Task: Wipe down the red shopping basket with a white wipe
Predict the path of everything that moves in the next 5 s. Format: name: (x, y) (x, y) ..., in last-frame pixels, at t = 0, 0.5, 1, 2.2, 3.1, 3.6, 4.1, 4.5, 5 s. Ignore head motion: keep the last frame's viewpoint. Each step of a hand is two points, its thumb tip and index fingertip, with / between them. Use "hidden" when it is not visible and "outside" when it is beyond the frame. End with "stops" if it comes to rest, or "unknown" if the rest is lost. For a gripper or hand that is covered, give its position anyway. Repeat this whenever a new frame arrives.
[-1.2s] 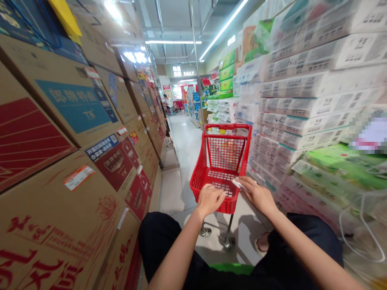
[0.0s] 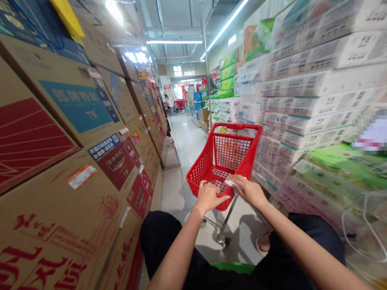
small red shopping cart: (223, 168) (225, 168) (226, 167) (229, 168) (229, 168) (230, 168) (232, 167) stops
white wipe: (230, 183) (219, 189) (217, 189) (217, 186) (219, 184) (223, 180) (217, 183) (234, 174) (233, 176)
left hand: (230, 197)/(219, 197) (220, 194)/(215, 195) (219, 195)/(214, 197) (214, 193)/(210, 192) (218, 189)/(215, 187) (213, 187)/(208, 188) stops
right hand: (235, 186)/(227, 178) (226, 195)/(217, 185) (227, 194)/(217, 184) (227, 193)/(217, 182) (229, 193)/(219, 181) (232, 189)/(223, 176) (227, 192)/(216, 178) (243, 185)/(233, 171) (242, 185)/(232, 172)

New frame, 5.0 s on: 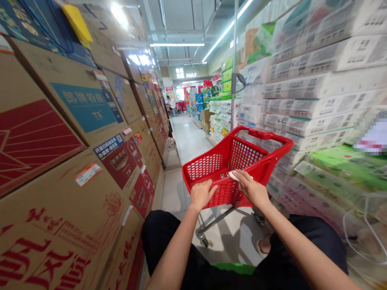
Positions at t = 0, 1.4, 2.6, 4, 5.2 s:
white wipe: (233, 176) (248, 168) (259, 162) (236, 174) (243, 172)
left hand: (217, 186)/(211, 186) (233, 180)/(229, 177) stops
right hand: (242, 185)/(232, 172) (255, 179)/(247, 165) (267, 172)/(259, 159) (247, 183)/(238, 171) (254, 182)/(242, 168)

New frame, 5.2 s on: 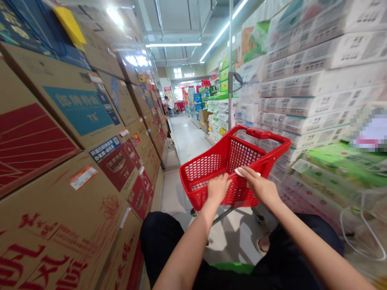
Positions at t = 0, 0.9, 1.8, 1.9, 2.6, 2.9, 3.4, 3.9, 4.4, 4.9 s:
white wipe: (239, 172) (248, 166) (247, 167) (247, 167) (233, 174) (240, 169) (241, 170) (238, 172) (234, 176) (229, 179)
left hand: (231, 181)/(226, 178) (232, 181)/(228, 177) (225, 184)/(227, 176) stops
right hand: (251, 182)/(239, 168) (254, 176)/(244, 163) (253, 175)/(246, 162) (252, 176)/(246, 162) (243, 188)/(231, 174) (248, 182)/(238, 168) (247, 181)/(238, 167) (246, 184)/(235, 170) (243, 187)/(232, 173) (240, 191)/(228, 176)

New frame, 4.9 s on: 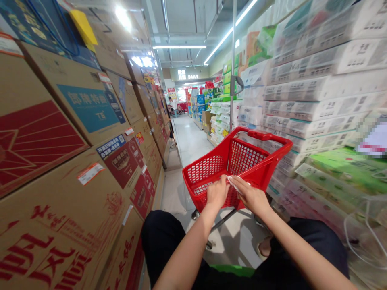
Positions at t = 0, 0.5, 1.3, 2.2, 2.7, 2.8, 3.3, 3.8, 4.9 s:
white wipe: (232, 180) (232, 179) (240, 174) (242, 174) (238, 176) (238, 176) (238, 176) (243, 173) (240, 178)
left hand: (227, 186)/(224, 178) (228, 186)/(224, 178) (228, 186)/(224, 178) (229, 185)/(225, 178) (229, 185)/(225, 177) (229, 185)/(225, 177) (229, 185)/(225, 176) (224, 187)/(222, 181) (227, 187)/(222, 186)
right hand: (243, 193)/(231, 178) (244, 191)/(232, 176) (249, 188)/(238, 172) (249, 187)/(239, 171) (247, 190)/(235, 174) (246, 189)/(235, 173) (245, 189)/(235, 173) (250, 184)/(241, 170) (246, 190)/(236, 173)

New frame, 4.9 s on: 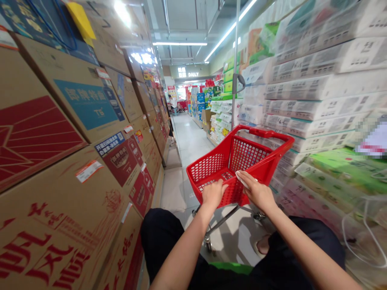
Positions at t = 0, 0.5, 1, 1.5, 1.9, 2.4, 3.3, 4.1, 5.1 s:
white wipe: (240, 176) (238, 176) (237, 176) (234, 178) (244, 175) (244, 176) (232, 182) (239, 179) (218, 193)
left hand: (227, 186)/(221, 184) (227, 185)/(222, 184) (227, 185)/(222, 184) (228, 185)/(222, 184) (228, 186)/(222, 185) (229, 186)/(223, 185) (227, 187)/(223, 183) (224, 189)/(218, 187) (217, 193)/(213, 190)
right hand: (246, 188)/(236, 172) (245, 189)/(235, 173) (243, 189)/(234, 173) (242, 190)/(232, 174) (248, 185)/(240, 170) (249, 187)/(240, 172) (240, 192)/(230, 177) (243, 189)/(234, 174) (227, 201)/(216, 184)

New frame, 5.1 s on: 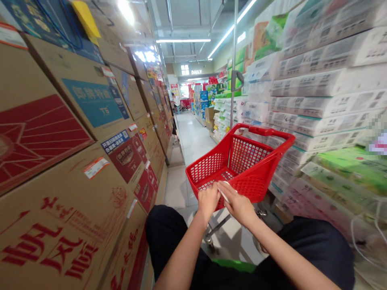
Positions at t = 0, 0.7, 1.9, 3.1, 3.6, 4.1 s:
small red shopping cart: (236, 167) (229, 166) (227, 166) (224, 163) stops
white wipe: (221, 191) (223, 183) (221, 182) (224, 176) (226, 177) (229, 176)
left hand: (220, 191)/(216, 188) (221, 187)/(220, 185) (220, 185)/(218, 182) (221, 186)/(219, 187) (224, 186)/(222, 186) (228, 187)/(224, 187)
right hand: (231, 200)/(220, 182) (233, 194)/(222, 180) (231, 193)/(220, 179) (231, 188)/(221, 175) (233, 187)/(223, 174) (235, 188)/(226, 175)

